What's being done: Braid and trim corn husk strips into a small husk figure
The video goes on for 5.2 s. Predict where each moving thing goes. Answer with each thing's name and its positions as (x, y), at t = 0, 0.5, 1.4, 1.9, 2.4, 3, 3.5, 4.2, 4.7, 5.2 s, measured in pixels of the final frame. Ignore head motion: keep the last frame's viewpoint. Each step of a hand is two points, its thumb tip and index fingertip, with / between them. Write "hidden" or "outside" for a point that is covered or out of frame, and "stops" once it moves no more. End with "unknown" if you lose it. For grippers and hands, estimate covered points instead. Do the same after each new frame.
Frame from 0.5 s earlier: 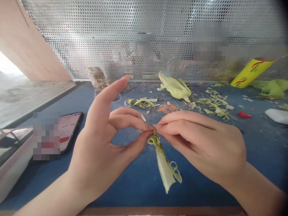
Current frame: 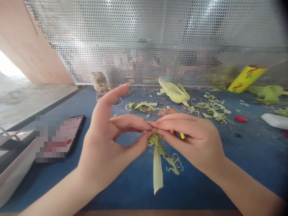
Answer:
braided corn husk figure: (160, 153) (159, 150) (156, 143) (147, 137) (159, 140) (161, 140) (162, 147) (169, 167) (184, 198) (175, 179)
left hand: (149, 134)/(131, 88) (146, 128)/(131, 92) (146, 130)/(159, 129) (146, 126)/(149, 129) (152, 138)/(154, 136) (147, 134)/(155, 138) (143, 137)/(160, 137) (157, 152)/(173, 157) (157, 199)/(181, 190) (154, 171)/(184, 165)
right hand: (161, 131)/(153, 131) (161, 132)/(156, 135) (159, 120)/(160, 125) (150, 129)/(156, 126) (154, 126)/(162, 128) (155, 125)/(162, 127) (160, 131)/(166, 128) (168, 157)/(168, 149) (182, 188)/(174, 174) (172, 158)/(168, 154)

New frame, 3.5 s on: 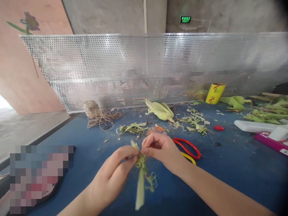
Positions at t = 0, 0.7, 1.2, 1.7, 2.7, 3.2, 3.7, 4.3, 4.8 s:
braided corn husk figure: (143, 170) (148, 188) outside (152, 199) (153, 191) (150, 181) (150, 181) (149, 192) (149, 190)
left hand: (128, 162)/(140, 160) (138, 175)/(149, 177) outside/(156, 209) (135, 195)/(156, 183) (142, 168)/(135, 150) unknown
right hand: (140, 155)/(147, 150) (148, 178)/(149, 171) (160, 209)/(154, 196) (152, 179)/(149, 176) (141, 179)/(145, 174) (141, 162)/(146, 161) (140, 157)/(144, 159) (146, 180)/(153, 171) (144, 179)/(153, 173)

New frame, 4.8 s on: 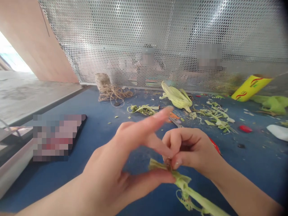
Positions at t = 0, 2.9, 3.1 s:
braided corn husk figure: (184, 185) (164, 174) (162, 169)
left hand: (172, 180)/(167, 113) (132, 151)/(156, 151) (162, 162)/(137, 99)
right hand: (169, 167)/(179, 162) (162, 172)/(167, 166) (162, 154)/(164, 160)

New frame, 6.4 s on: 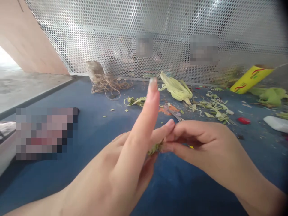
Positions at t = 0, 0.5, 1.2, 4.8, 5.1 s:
braided corn husk figure: (155, 148) hidden hidden (161, 163) (159, 149)
right hand: (163, 146)/(165, 150) (165, 148)/(164, 156) (177, 161)/(163, 153) (178, 160)/(167, 165) (171, 140)/(164, 141)

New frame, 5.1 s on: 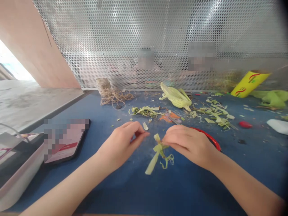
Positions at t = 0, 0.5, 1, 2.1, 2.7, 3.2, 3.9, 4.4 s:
braided corn husk figure: (160, 152) (168, 145) (171, 154) (172, 175) (165, 153) (162, 144) (164, 143) (161, 139)
left hand: (144, 134)/(141, 138) (157, 137)/(166, 132) (161, 143)/(158, 144) (158, 159)/(149, 173) (152, 141)/(152, 148) (151, 139)/(157, 132) (152, 145)/(161, 141) (145, 136)/(151, 136)
right hand: (170, 145)/(163, 145) (171, 133)/(169, 136) (171, 141)/(170, 144) (166, 160)/(170, 164) (170, 135)/(161, 118) (166, 144)/(159, 141) (168, 144)/(162, 140) (168, 138)/(161, 133)

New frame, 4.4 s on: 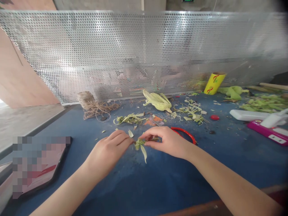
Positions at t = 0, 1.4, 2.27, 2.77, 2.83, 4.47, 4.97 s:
braided corn husk figure: (141, 145) hidden (132, 142) (132, 143) (132, 143) hidden hidden
red and yellow handled scissors: (176, 131) (154, 130) (154, 138) (153, 138) (153, 138) (157, 137) (158, 137)
right hand: (146, 142)/(141, 139) (156, 139)/(158, 129) (156, 144)/(159, 135) (156, 144)/(157, 134) stops

